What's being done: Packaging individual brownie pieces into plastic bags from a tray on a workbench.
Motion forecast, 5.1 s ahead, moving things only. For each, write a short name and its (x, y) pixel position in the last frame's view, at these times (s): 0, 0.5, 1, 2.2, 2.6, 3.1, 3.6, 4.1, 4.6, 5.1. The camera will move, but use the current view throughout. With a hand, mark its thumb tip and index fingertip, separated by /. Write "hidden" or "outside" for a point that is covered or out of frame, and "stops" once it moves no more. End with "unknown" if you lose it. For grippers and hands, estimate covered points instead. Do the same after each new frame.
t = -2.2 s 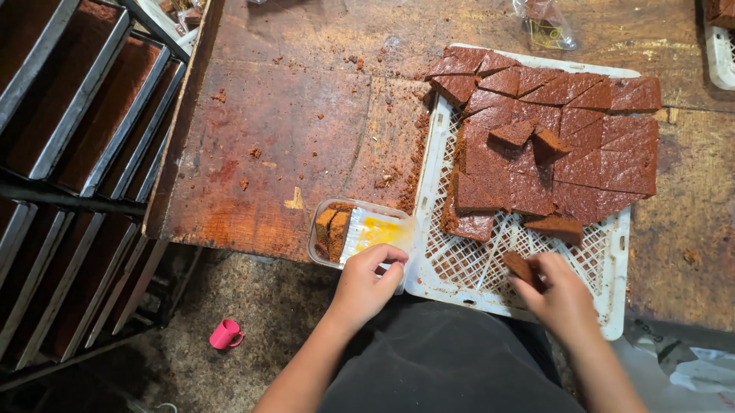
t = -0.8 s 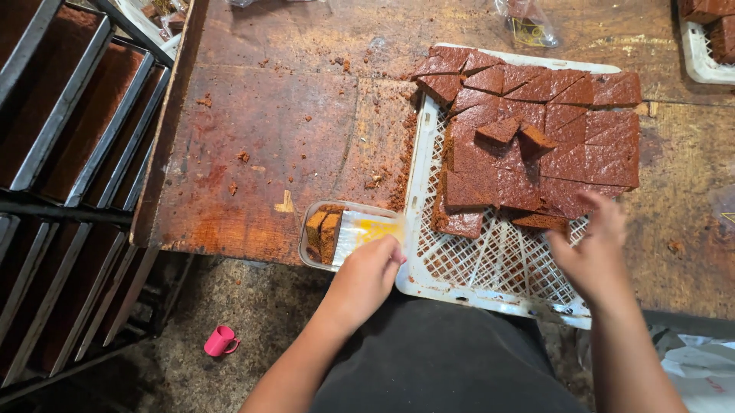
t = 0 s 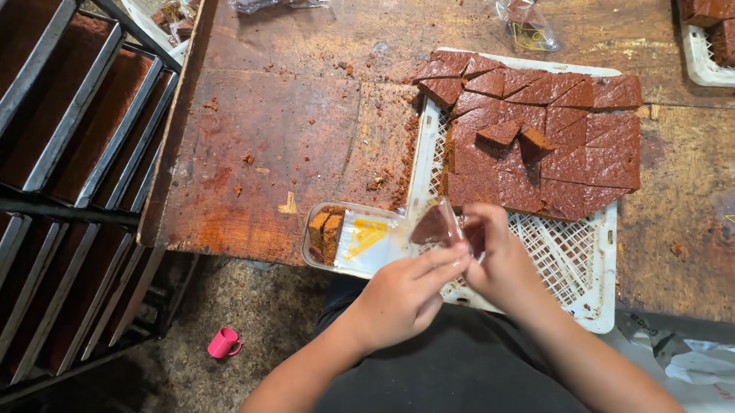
triangular brownie piece: (498, 134) (489, 129) (514, 199) (440, 226) (421, 235) hidden hidden hidden hidden hidden
triangular brownie piece: (534, 143) (534, 143) (534, 143) (534, 143) (534, 143) (549, 158) (446, 232) (420, 235) (439, 244) (433, 231)
clear plastic bag with yellow print: (370, 239) (375, 234) (376, 235) (388, 228) (430, 234) hidden hidden hidden hidden hidden
clear plastic bag with yellow print: hidden hidden hidden hidden (371, 237) (380, 232) (378, 232) (389, 226) (367, 222) (378, 229)
left hand: (434, 282)/(468, 260) (404, 261)/(396, 261) (389, 247)/(389, 248) (399, 248)/(405, 243) (429, 282)/(458, 251) (403, 262)/(392, 266) (393, 255)/(413, 219) (399, 233)/(410, 201) (348, 242)/(352, 211) (376, 247)/(391, 209)
right hand: (464, 250)/(469, 206) (502, 139)/(486, 113) (516, 217)/(521, 197) (466, 254)/(455, 232) (454, 261)/(459, 245) (533, 169)/(539, 131) (453, 230)/(450, 228) (440, 222)/(436, 205) (420, 263)/(436, 239) (451, 249)/(457, 228)

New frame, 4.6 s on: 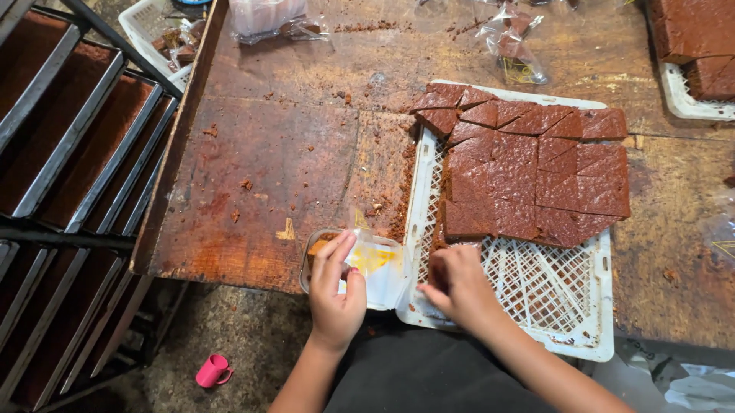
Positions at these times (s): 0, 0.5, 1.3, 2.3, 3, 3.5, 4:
triangular brownie piece: (488, 273) (488, 273) (488, 273) (488, 273) (488, 273) (488, 273) (500, 260)
triangular brownie piece: hidden hidden (453, 192) (493, 256) (447, 269) (489, 125) hidden
clear plastic bag with yellow print: hidden hidden (373, 278) (504, 54) hidden hidden hidden
clear plastic bag with yellow print: hidden hidden hidden (371, 250) (380, 255) (501, 137) hidden
left hand: (348, 269)/(352, 238) (376, 274)/(391, 236) (377, 297)/(387, 298) (400, 276)/(396, 266) (401, 273)/(427, 241) (402, 283)/(399, 260) (383, 276)/(392, 262)
right hand: (419, 288)/(434, 264) (451, 277)/(457, 257) (446, 214)/(458, 175) (568, 239)/(556, 206) (469, 293)/(459, 270) (549, 264)/(557, 218) (504, 267)/(510, 243)

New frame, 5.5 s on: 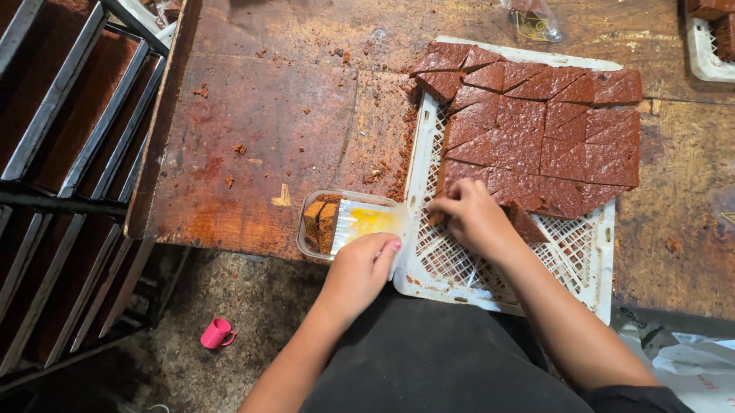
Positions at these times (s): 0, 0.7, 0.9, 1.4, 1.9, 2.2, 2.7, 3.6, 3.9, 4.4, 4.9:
triangular brownie piece: (525, 224) (525, 224) (525, 224) (525, 224) (525, 224) (525, 224) (525, 224) (525, 224) (525, 224) (498, 259) (455, 249)
triangular brownie piece: (442, 211) (459, 225) hidden hidden hidden hidden hidden hidden hidden hidden hidden
triangular brownie piece: (462, 174) (462, 174) (462, 174) (476, 215) (450, 216) hidden hidden hidden hidden hidden hidden
clear plastic bag with yellow print: (372, 225) (460, 227) hidden hidden hidden hidden hidden hidden hidden hidden hidden
clear plastic bag with yellow print: hidden (369, 221) (371, 220) (375, 220) (453, 222) hidden hidden hidden hidden hidden hidden
left hand: (397, 243)/(398, 245) (429, 264)/(458, 253) (398, 251)/(396, 237) (399, 245)/(402, 237) (446, 295)/(486, 267) (434, 267)/(455, 246) (463, 275)/(484, 253) (463, 275)/(486, 268) (466, 306)/(473, 285) (406, 257)/(399, 254) (410, 254)/(433, 222)
right hand: (455, 220)/(433, 209) (471, 229)/(444, 208) (463, 176)/(455, 147) (486, 232)/(501, 215) (464, 238)/(463, 191) (637, 216)/(595, 130) (554, 225)/(463, 200) (542, 238)/(461, 211) (482, 255)/(450, 234) (498, 248)/(504, 232) (462, 263)/(475, 244)

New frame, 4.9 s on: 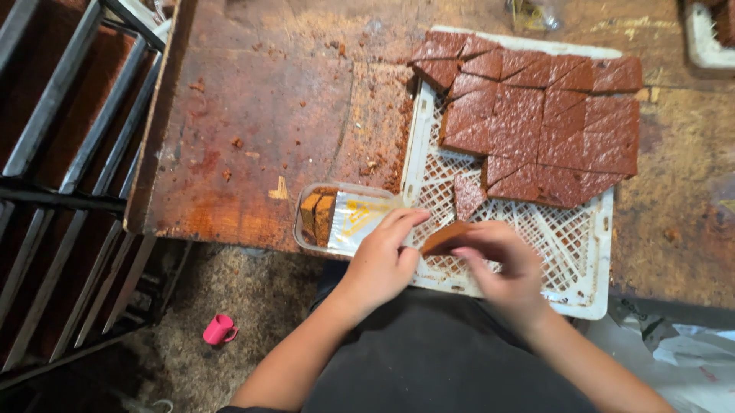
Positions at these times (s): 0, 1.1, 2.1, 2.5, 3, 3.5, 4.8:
triangular brownie piece: (467, 196) (430, 227) hidden hidden hidden hidden hidden
triangular brownie piece: (501, 171) (501, 171) (496, 209) (426, 228) hidden hidden hidden
triangular brownie piece: (518, 186) (518, 186) (489, 229) (501, 226) (501, 226) (484, 250) (436, 199)
clear plastic bag with yellow print: hidden hidden (369, 220) (378, 222) (445, 250) hidden hidden
clear plastic bag with yellow print: hidden hidden hidden hidden (365, 225) (373, 218) (442, 209)
left hand: (406, 246)/(428, 213) (387, 242)/(411, 211) (388, 252)/(393, 245) (402, 237)/(420, 201) (432, 258)/(464, 242) (379, 236)/(388, 232) (454, 280)/(486, 260)
right hand: (458, 254)/(470, 235) (451, 244)/(443, 229) (497, 210)/(522, 200) (451, 261)/(436, 221) (457, 248)/(454, 256) (481, 268)/(477, 238) (462, 224)/(459, 197)

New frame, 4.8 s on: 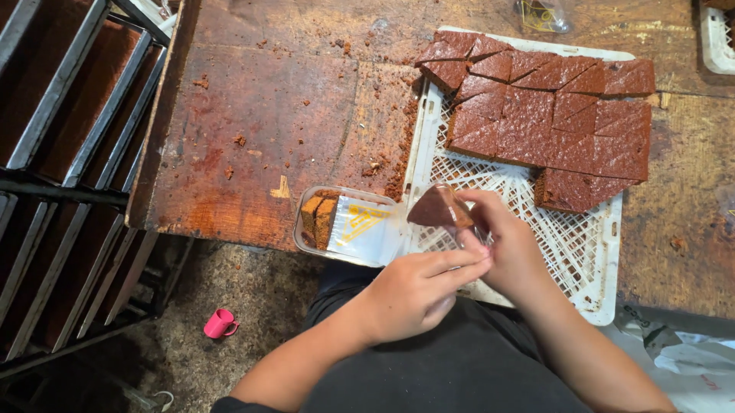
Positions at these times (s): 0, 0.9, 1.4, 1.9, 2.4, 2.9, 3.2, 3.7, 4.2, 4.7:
triangular brownie piece: (559, 190) (529, 211) (444, 225) hidden hidden hidden hidden hidden hidden hidden
triangular brownie piece: (580, 197) (580, 197) (580, 197) (503, 260) (451, 212) hidden hidden hidden hidden hidden
triangular brownie piece: (608, 189) (608, 189) (608, 189) (608, 189) (608, 189) (599, 200) (584, 192) (408, 207) (475, 141) hidden
triangular brownie piece: hidden hidden hidden hidden hidden (474, 142) (474, 142) (474, 142) (471, 155) (469, 168)
clear plastic bag with yellow print: (362, 227) (370, 223) (448, 240) hidden hidden hidden hidden hidden hidden hidden
clear plastic bag with yellow print: hidden hidden (363, 229) (368, 224) (460, 221) hidden hidden hidden hidden hidden
clear plastic bag with yellow print: hidden hidden hidden hidden (366, 230) (366, 229) (368, 225) (387, 187) (466, 152) hidden
left hand: (452, 286)/(485, 267) (394, 243)/(396, 230) (443, 272)/(474, 253) (390, 247)/(393, 251) (452, 291)/(491, 274) (387, 262)/(386, 261) (375, 254)/(383, 246) (409, 246)/(442, 205) (398, 234)/(401, 216) (369, 254)/(375, 246)
right hand: (462, 229)/(460, 201) (520, 215)/(540, 229) (460, 249)/(438, 211) (497, 277)/(491, 240) (472, 241)/(483, 220) (627, 203)/(587, 189) (584, 207)/(590, 188) (428, 237)/(437, 210) (485, 198)/(466, 172) (473, 193)/(478, 185)

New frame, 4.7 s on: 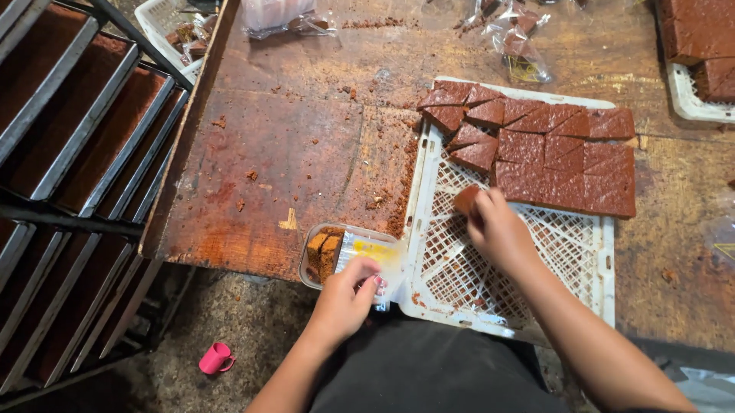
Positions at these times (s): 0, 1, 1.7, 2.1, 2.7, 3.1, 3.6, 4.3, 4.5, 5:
triangular brownie piece: hidden (467, 220) (409, 274) (521, 31) hidden hidden hidden hidden hidden hidden
triangular brownie piece: hidden (509, 185) (509, 185) (509, 185) (503, 207) (413, 261) (470, 155) hidden hidden hidden
triangular brownie piece: hidden hidden hidden hidden hidden (480, 210) (480, 210) (475, 219) (454, 241) (427, 245)
clear plastic bag with yellow print: hidden (362, 255) (376, 256) (504, 46) hidden hidden hidden hidden hidden hidden
clear plastic bag with yellow print: hidden hidden hidden (362, 255) (370, 258) (378, 251) (484, 170) hidden hidden hidden
clear plastic bag with yellow print: hidden hidden hidden hidden hidden hidden (365, 252) (371, 260) (370, 257) (443, 264)
left hand: (373, 281)/(378, 273) (388, 289)/(391, 277) (391, 278)/(408, 242) (397, 266)/(390, 259) (382, 283)/(387, 284) (397, 277)/(414, 238) (403, 275)/(395, 257) (388, 276)/(399, 276) (384, 268)/(394, 252) (442, 316)/(468, 301)
right hand: (471, 223)/(475, 216) (492, 210)/(482, 188) (423, 290)/(408, 273) (501, 211)/(509, 162) (501, 236)/(499, 226) (437, 293)/(417, 265) (528, 231)/(499, 198) (509, 216)/(493, 208) (501, 245)/(488, 235) (476, 282)/(429, 237)

